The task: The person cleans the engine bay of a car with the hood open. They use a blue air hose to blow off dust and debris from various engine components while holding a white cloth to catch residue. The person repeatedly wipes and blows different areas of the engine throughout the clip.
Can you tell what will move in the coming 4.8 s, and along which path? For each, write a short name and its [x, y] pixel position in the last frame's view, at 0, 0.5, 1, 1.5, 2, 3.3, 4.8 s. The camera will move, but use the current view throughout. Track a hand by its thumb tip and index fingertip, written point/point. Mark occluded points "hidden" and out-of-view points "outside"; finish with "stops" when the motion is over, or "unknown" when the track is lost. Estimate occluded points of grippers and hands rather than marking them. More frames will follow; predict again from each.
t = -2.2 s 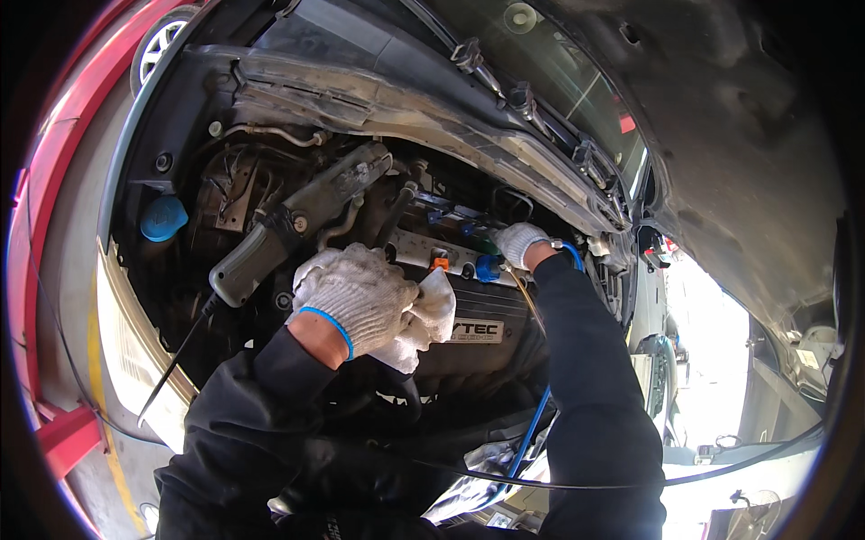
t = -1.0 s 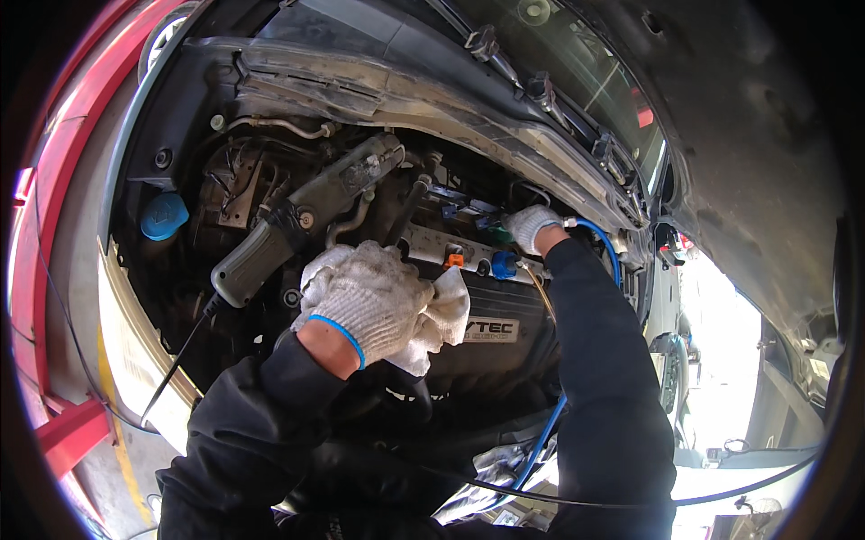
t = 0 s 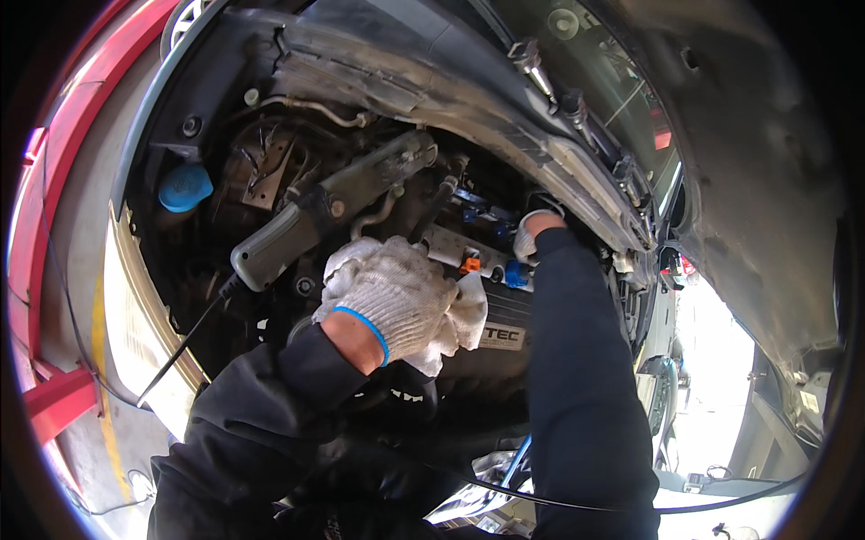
dirty white cloth: [443, 316] [444, 317] [444, 318] [445, 314] [446, 306] [457, 304] [464, 308]
green air blow gun with blue hose: [520, 240] [551, 238] [562, 238] [587, 236] [618, 248] [647, 270] [540, 253]
left hand: [435, 328]/[428, 297] [438, 327]/[430, 297] [433, 313]/[429, 291] [435, 314]/[431, 290] [436, 301]/[431, 281] [463, 300]/[440, 281] [473, 323]/[434, 293]
right hand: [526, 249]/[527, 239] [574, 247]/[577, 241] [592, 262]/[597, 257] [606, 265]/[610, 254] [625, 293]/[640, 276] [650, 300]/[665, 272] [552, 250]/[551, 251]

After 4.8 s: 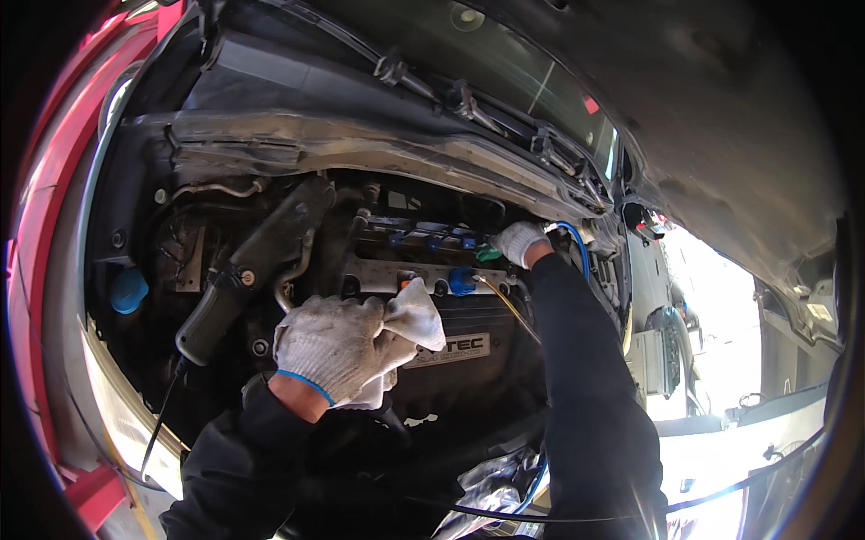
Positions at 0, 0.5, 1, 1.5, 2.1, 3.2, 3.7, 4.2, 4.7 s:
dirty white cloth: [397, 335] [395, 335] [394, 336] [396, 336] [396, 335] [396, 337] [395, 335] [477, 377] [385, 364]
green air blow gun with blue hose: [491, 251] [490, 251] [487, 254] hidden hidden [519, 237] [540, 242] [610, 337] [649, 321]
left hand: [410, 347]/[366, 328] [408, 343]/[370, 327] [410, 345]/[369, 328] [408, 345]/[369, 330] [406, 345]/[372, 328] [405, 345]/[372, 325] [397, 339]/[374, 321] [451, 377]/[465, 320] [412, 358]/[395, 316]
right hand: [501, 245]/[502, 246] [496, 244]/[496, 241] [499, 245]/[493, 240] [495, 250]/[495, 249] [491, 241]/[492, 238] [542, 254]/[541, 247] [571, 266]/[570, 251] [591, 385]/[631, 332] [631, 350]/[660, 328]

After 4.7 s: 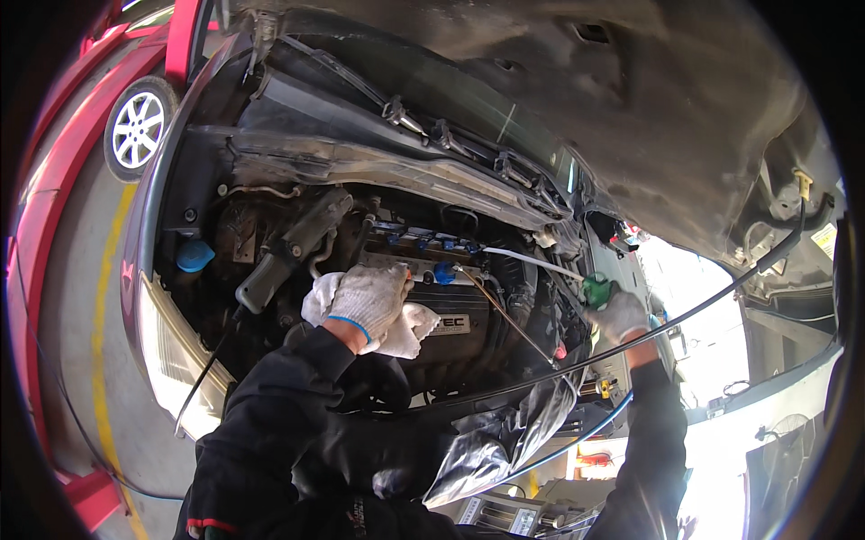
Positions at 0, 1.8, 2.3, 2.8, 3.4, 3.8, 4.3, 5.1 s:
dirty white cloth: [392, 321] [387, 324] [379, 274] [386, 229] [370, 225] [351, 219] [338, 223] [353, 221]
green air blow gun with blue hose: [596, 290] [520, 261] [569, 401] [518, 399] [508, 402] [506, 403] [508, 407] [507, 418]
left hand: [412, 314]/[398, 286] [405, 330]/[393, 297] [375, 270]/[368, 251] [418, 263]/[415, 255] [389, 257]/[378, 244] [368, 253]/[373, 241] [355, 258]/[348, 244] [384, 249]/[375, 248]
right hand: [583, 312]/[608, 296] [525, 284]/[543, 258] [557, 414]/[564, 394] [513, 407]/[516, 402] [503, 410]/[503, 399] [501, 412]/[502, 401] [499, 416]/[498, 403] [496, 427]/[495, 417]

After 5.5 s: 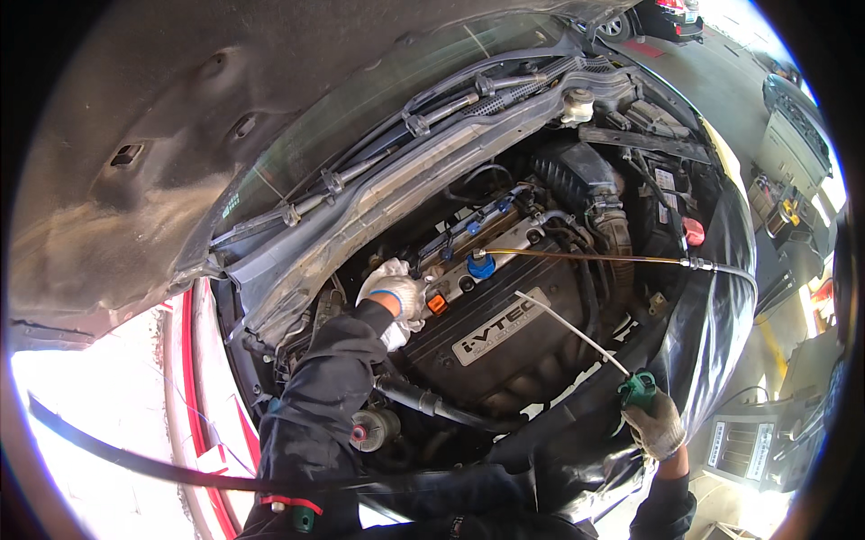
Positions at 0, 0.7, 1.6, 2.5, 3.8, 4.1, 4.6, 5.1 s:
dirty white cloth: [391, 300] [492, 249] [488, 251] [451, 275] [473, 273] [439, 295] [407, 312] [284, 411]
green air blow gun with blue hose: [638, 391] [639, 395] [636, 396] [637, 397] [638, 400] [636, 398] [633, 390] [691, 444]
left hand: [406, 311]/[409, 290] [512, 226]/[515, 219] [513, 226]/[505, 222] [455, 253]/[455, 260] [501, 221]/[511, 223] [446, 262]/[453, 261] [405, 295]/[405, 282] [211, 403]/[207, 384]
right hand: [625, 413]/[625, 397] [622, 417]/[623, 404] [621, 419]/[621, 403] [623, 415]/[628, 402] [622, 424]/[625, 410] [622, 418]/[624, 408] [621, 410]/[620, 397] [675, 465]/[671, 445]

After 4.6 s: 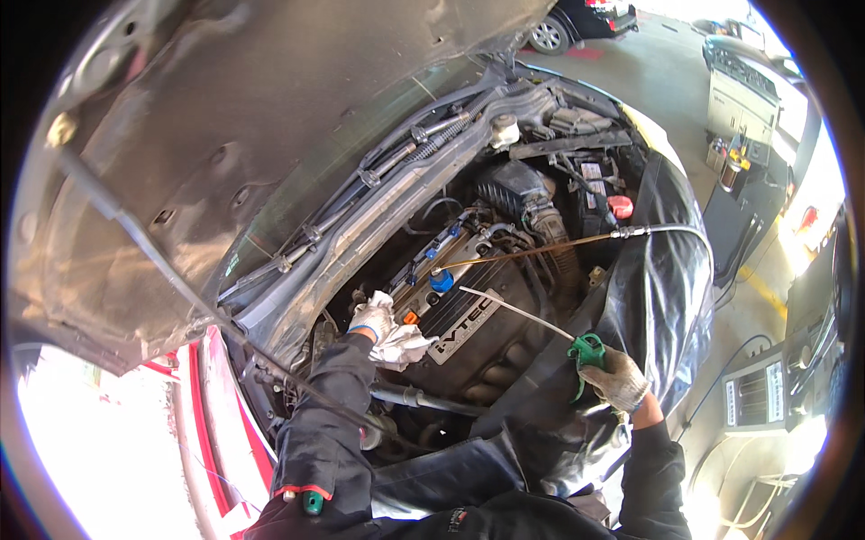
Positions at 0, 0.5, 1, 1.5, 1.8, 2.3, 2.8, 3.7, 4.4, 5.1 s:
dirty white cloth: [393, 337] [292, 411] [370, 527] [337, 485] [357, 455] [405, 419] [400, 419] [393, 405] stops
green air blow gun with blue hose: [588, 352] [636, 381] outside [706, 429] [521, 234] [751, 204] [571, 235] [356, 280] [399, 303] [403, 305]
left hand: [389, 322]/[388, 312] [231, 410]/[228, 396] outside/[427, 529] [253, 430]/[267, 424] [289, 385]/[294, 384] [395, 354]/[391, 354] [389, 351]/[379, 352] [426, 365]/[417, 363] stops
right hand: [581, 372]/[579, 362] [628, 397]/[619, 381] outside/[514, 531] [727, 447]/[712, 452] [552, 260]/[595, 273] [749, 232]/[775, 237] [706, 57]/[728, 41] [372, 286]/[381, 254] [407, 286]/[406, 284] [415, 299]/[416, 288]

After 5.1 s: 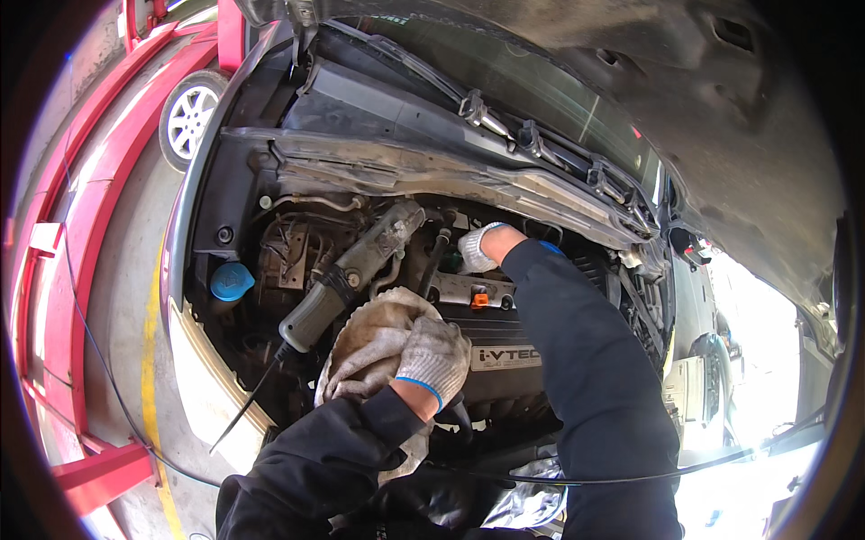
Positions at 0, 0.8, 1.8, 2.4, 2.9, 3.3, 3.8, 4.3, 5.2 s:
green air blow gun with blue hose: [454, 259] [458, 261] hidden [480, 255] [472, 252] [463, 250] [452, 244] [466, 242] [481, 251]
right hand: [469, 268]/[473, 258] [470, 251]/[471, 252] [469, 256]/[468, 249] [515, 235]/[508, 235] [475, 285]/[476, 256] [450, 267]/[462, 248] [450, 260]/[466, 241] [452, 259]/[468, 248] [515, 229]/[508, 215]

